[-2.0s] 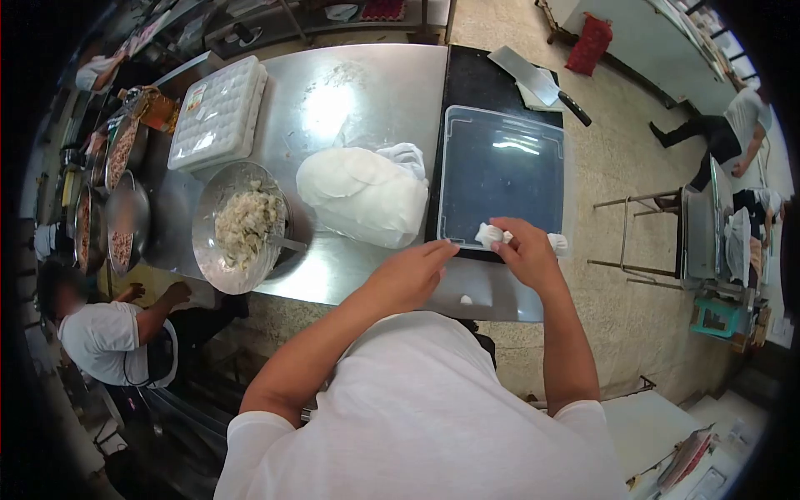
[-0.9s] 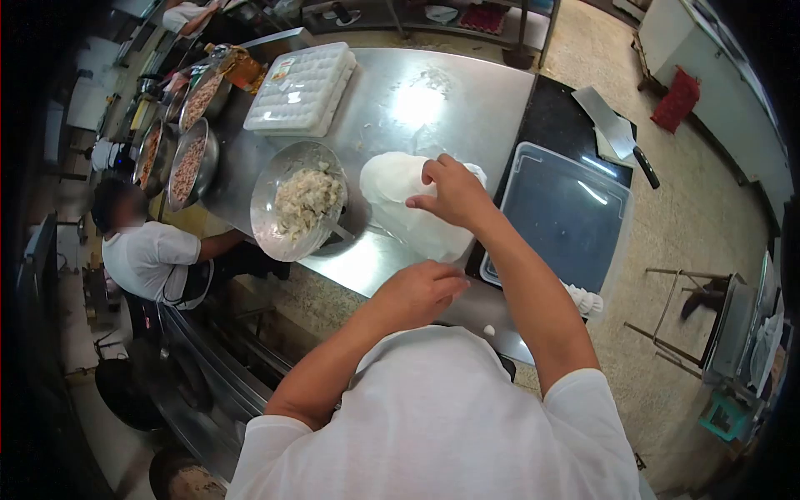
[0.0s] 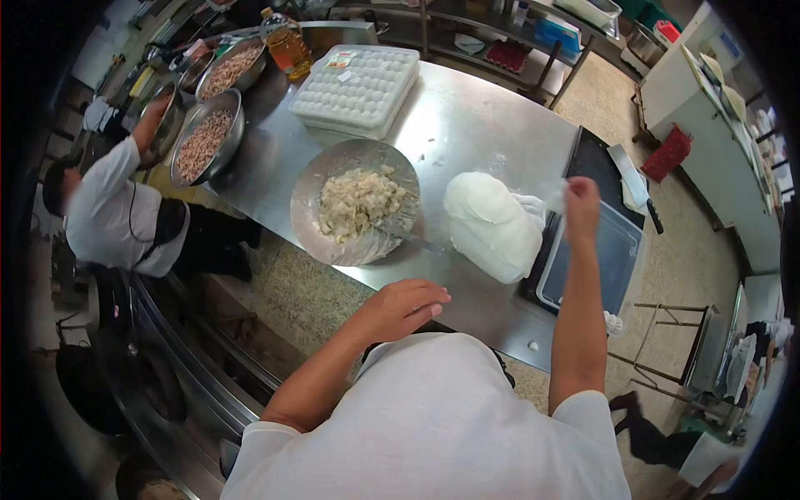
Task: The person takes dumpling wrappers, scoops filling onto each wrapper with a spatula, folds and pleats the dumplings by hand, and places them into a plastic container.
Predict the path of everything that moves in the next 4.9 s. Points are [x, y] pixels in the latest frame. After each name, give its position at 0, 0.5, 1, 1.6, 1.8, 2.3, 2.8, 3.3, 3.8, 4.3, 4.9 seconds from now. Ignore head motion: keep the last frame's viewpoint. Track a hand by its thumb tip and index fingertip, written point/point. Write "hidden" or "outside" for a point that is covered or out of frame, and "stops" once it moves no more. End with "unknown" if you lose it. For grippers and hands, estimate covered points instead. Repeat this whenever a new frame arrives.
metal spatula: [408, 237] [401, 233] [399, 220] [402, 226] [395, 233] [395, 251] [387, 243] [382, 279] [379, 279] [385, 267] [390, 274]
white dumpling wrapper: [558, 196] [377, 271] [353, 296] [332, 293] [339, 290] [352, 285] [350, 283] [351, 288] [350, 289] [349, 292] [357, 285]
left hand: [436, 306]/[445, 295] [335, 256]/[378, 251] [347, 299]/[346, 281] [317, 284]/[330, 276] [325, 282]/[339, 277] [325, 271]/[343, 264] [320, 272]/[339, 264] [320, 274]/[345, 267] [318, 275]/[346, 267] [321, 277]/[343, 269] [332, 266]/[357, 261]
right hand: [568, 182]/[569, 178] [417, 241]/[417, 232] [413, 225]/[416, 225] [425, 221]/[425, 223] [424, 221]/[418, 222] [424, 244]/[413, 243] [415, 245]/[403, 240] [418, 273]/[405, 271] [416, 275]/[400, 270] [420, 266]/[407, 261] [429, 263]/[414, 261]

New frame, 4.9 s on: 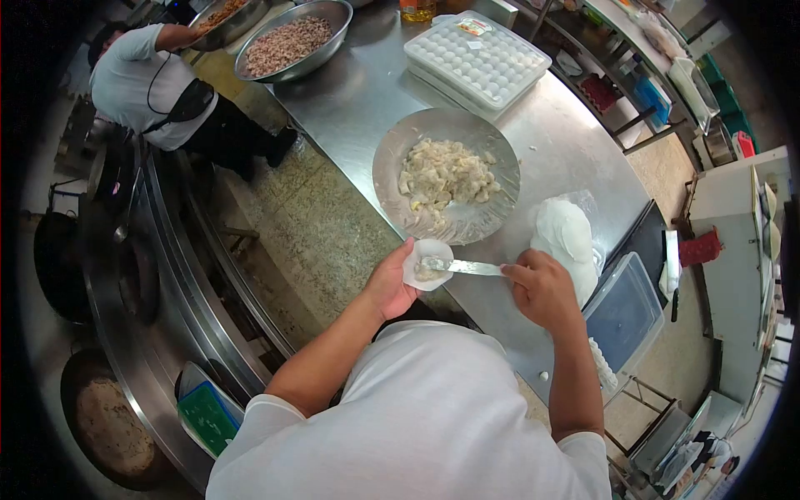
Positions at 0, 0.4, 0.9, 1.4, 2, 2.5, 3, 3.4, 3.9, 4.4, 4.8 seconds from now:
metal spatula: [468, 266] [487, 213] [510, 229] stops
white dumpling wrapper: [428, 264] [444, 246] [526, 276] [541, 344] [555, 363] [551, 358] [565, 360] [569, 360] [582, 363] [584, 335] [571, 332]
left hand: [410, 235]/[435, 239] [414, 219]/[445, 214] [488, 305]/[514, 253] [534, 365]/[550, 326] [551, 376]/[561, 345] [544, 363]/[554, 339] [548, 364]/[560, 339] [552, 370]/[560, 339] [554, 364]/[562, 342] [555, 341]/[577, 307] [552, 316]/[564, 282]
right hand: [520, 276]/[508, 269] [513, 232]/[512, 230] [523, 295]/[551, 276] [539, 348]/[553, 346] [555, 351]/[572, 347] [537, 357]/[552, 354] [558, 352]/[578, 350] [543, 357]/[564, 351] [564, 352]/[581, 352] [560, 342]/[577, 342] [545, 349]/[580, 313]

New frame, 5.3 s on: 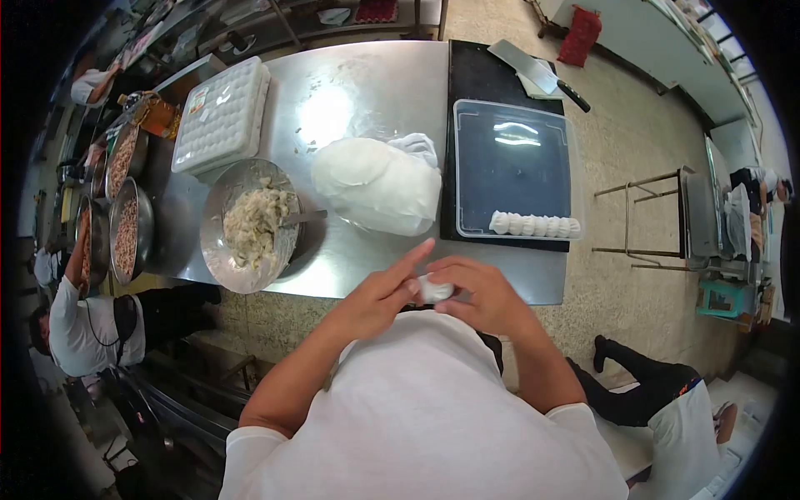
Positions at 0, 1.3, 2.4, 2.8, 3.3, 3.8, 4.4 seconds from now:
metal spatula: [304, 217] [304, 217] [304, 217] [280, 216] [297, 241] [303, 255] [317, 210]
white dumpling wrapper: [434, 289] hidden [484, 226] stops
white dumpling wrapper: hidden [359, 157] [299, 293] [266, 321] [271, 318] [288, 305] [291, 299]
left hand: [415, 281]/[427, 244] [334, 150]/[329, 131] [265, 289]/[285, 271] [256, 326]/[240, 323] [247, 316]/[258, 305] [254, 306]/[269, 292] [255, 300]/[271, 284]
right hand: [440, 302]/[432, 275] [439, 197]/[451, 191] [301, 224]/[289, 214] [289, 207]/[294, 206] [296, 231]/[297, 232] [301, 250]/[294, 250] [303, 212]/[297, 212]

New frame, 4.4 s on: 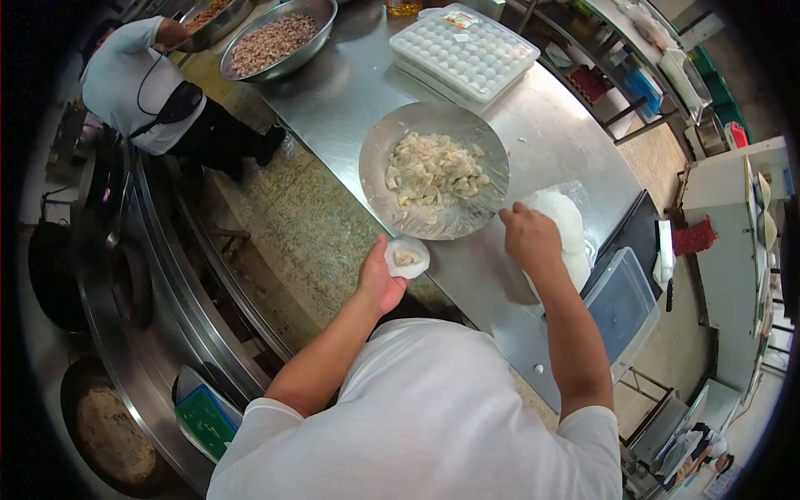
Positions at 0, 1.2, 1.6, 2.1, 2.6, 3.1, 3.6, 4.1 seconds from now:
metal spatula: [478, 207] [473, 224] stops
white dumpling wrapper: [406, 257] [417, 244] [463, 277] [483, 333] [488, 335] [487, 331] [493, 324] [502, 331]
left hand: [380, 231]/[404, 232] [378, 218]/[420, 210] [471, 332]/[484, 267] [518, 372]/[529, 321] [525, 351]/[537, 326] [526, 353]/[531, 325] [519, 346]/[532, 324] [514, 362]/[529, 321]
right hand: [512, 221]/[503, 213] [470, 252]/[469, 242] [496, 299]/[521, 280] [518, 344]/[539, 339] [530, 340]/[550, 335] [524, 343]/[537, 340] [518, 340]/[527, 335] [525, 339]/[541, 336]

